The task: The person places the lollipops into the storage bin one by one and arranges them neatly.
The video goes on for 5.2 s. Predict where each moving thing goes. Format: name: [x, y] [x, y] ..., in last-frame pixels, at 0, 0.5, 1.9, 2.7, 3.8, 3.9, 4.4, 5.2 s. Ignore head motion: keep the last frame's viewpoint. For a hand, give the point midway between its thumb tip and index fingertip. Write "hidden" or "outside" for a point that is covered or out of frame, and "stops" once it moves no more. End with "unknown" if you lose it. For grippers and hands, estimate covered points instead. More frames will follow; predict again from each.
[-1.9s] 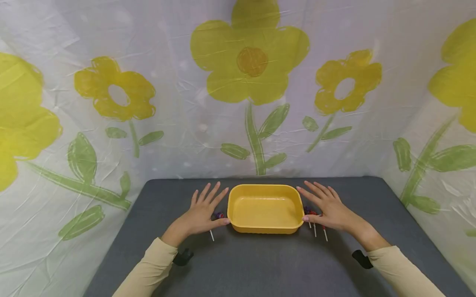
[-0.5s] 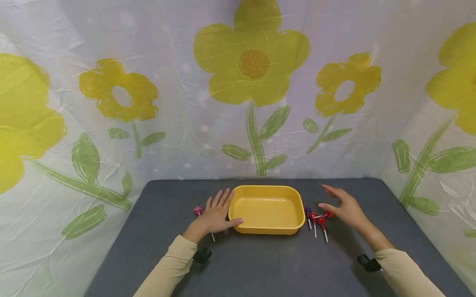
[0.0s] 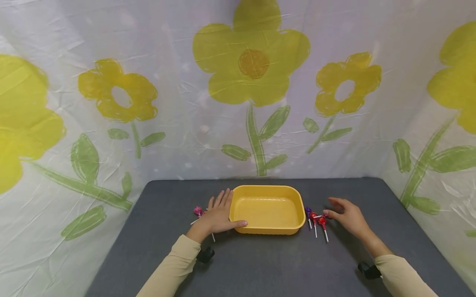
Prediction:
red lollipop with white stick: [323, 215] [326, 214] [326, 213] [326, 213] [327, 206] [326, 205] [320, 196] [305, 179]
right hand: [321, 204] [324, 211] [324, 212] [325, 210] [323, 201] [323, 199] [316, 190] [300, 174]

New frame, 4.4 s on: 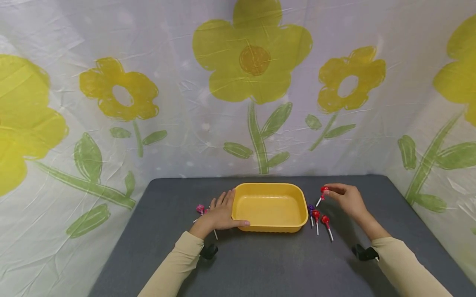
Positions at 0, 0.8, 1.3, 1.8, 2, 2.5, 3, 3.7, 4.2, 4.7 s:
red lollipop with white stick: [323, 194] [307, 177] [297, 171] [285, 167] [281, 167] [274, 167] [265, 170] [253, 179] [248, 185] [246, 191]
right hand: [319, 188] [303, 171] [292, 166] [280, 162] [277, 162] [269, 163] [260, 166] [249, 174] [245, 180] [242, 186]

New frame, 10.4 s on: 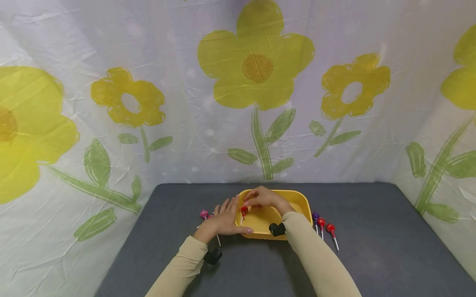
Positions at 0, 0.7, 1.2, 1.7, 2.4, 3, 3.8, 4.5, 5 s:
right hand: [240, 202] [248, 194] [259, 193] [271, 193] [292, 197] [308, 203] [321, 216] [322, 222] [322, 224]

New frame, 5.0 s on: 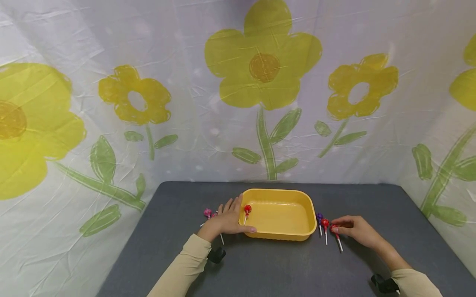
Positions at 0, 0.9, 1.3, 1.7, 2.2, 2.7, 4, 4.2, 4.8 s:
red lollipop with white stick: [337, 233] [337, 232] [336, 230] [336, 226] [336, 217] [327, 205] [299, 191] [295, 192] [282, 198]
right hand: [326, 225] [326, 226] [326, 224] [327, 220] [326, 211] [319, 199] [292, 186] [286, 187] [275, 193]

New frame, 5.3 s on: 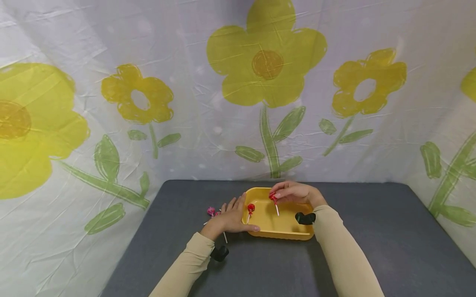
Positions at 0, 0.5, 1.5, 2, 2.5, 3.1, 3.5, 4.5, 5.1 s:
red lollipop with white stick: [274, 200] [269, 203] [263, 211] [261, 212] stops
right hand: [268, 195] [263, 197] [257, 206] stops

